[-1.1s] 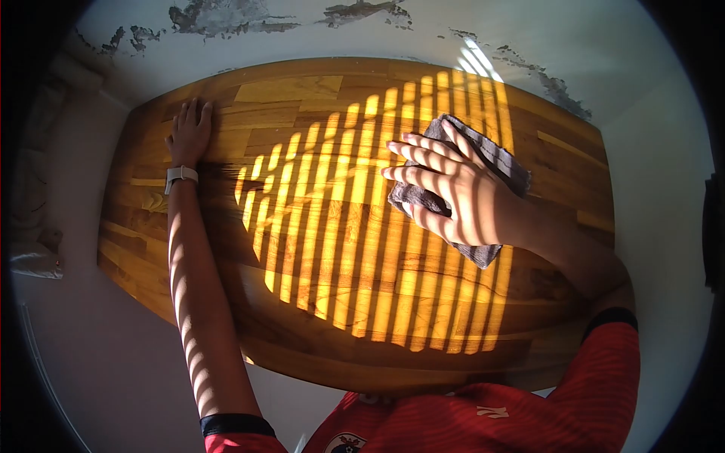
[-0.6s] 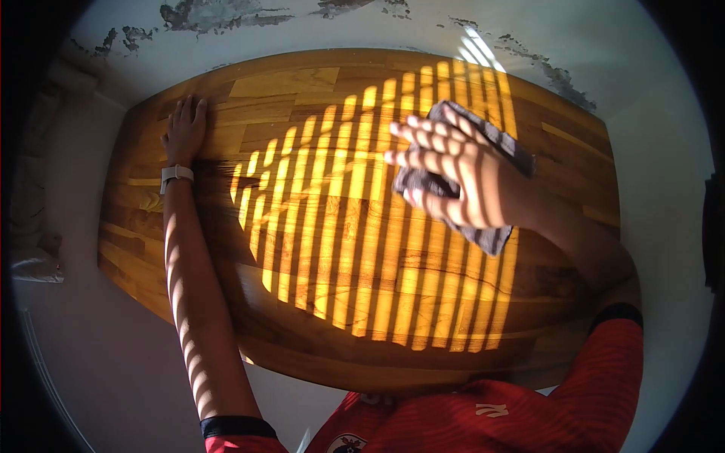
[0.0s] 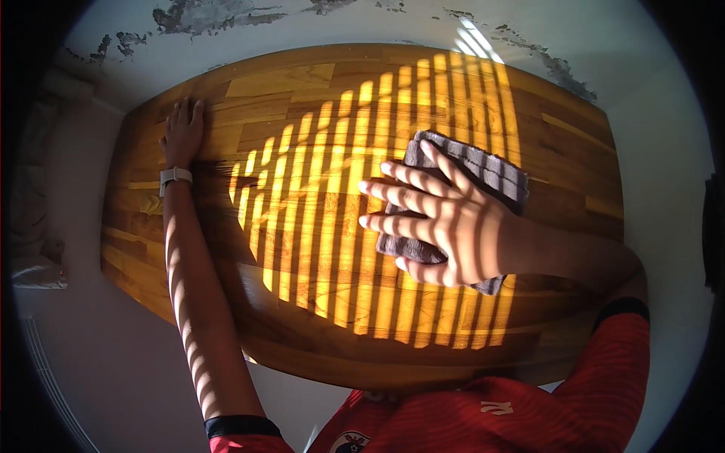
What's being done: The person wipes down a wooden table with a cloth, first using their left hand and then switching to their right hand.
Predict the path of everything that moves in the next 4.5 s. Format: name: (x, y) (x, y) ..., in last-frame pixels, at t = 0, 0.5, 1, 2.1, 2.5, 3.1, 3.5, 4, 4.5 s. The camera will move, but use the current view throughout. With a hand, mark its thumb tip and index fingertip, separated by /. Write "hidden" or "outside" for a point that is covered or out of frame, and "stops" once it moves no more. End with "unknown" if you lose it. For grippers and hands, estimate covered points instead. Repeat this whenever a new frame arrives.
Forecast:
gray checkered cloth: (454, 210) (455, 194) (449, 216) (460, 177) (449, 202) (454, 179) (452, 181) (445, 211) (448, 203)
right hand: (407, 253)/(374, 203) (405, 233)/(377, 177) (399, 263)/(365, 212) (408, 203)/(387, 156) (398, 249)/(369, 195) (404, 224)/(376, 169) (413, 238)/(377, 192) (401, 259)/(361, 227) (402, 241)/(382, 216)

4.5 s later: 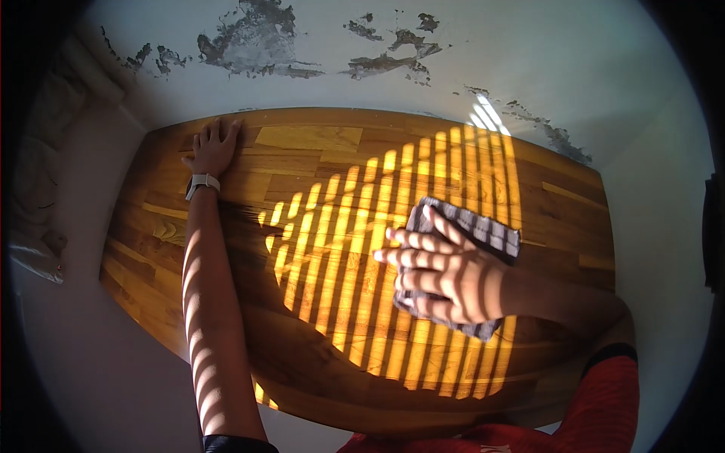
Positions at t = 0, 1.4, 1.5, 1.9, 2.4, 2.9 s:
gray checkered cloth: (458, 266) (455, 274) (451, 294) (452, 290) (434, 286) (399, 222)
right hand: (416, 299)/(397, 276) (412, 317)/(400, 297) (410, 335)/(398, 322) (409, 330)/(397, 312) (396, 321)/(364, 291) (344, 254)/(310, 205)

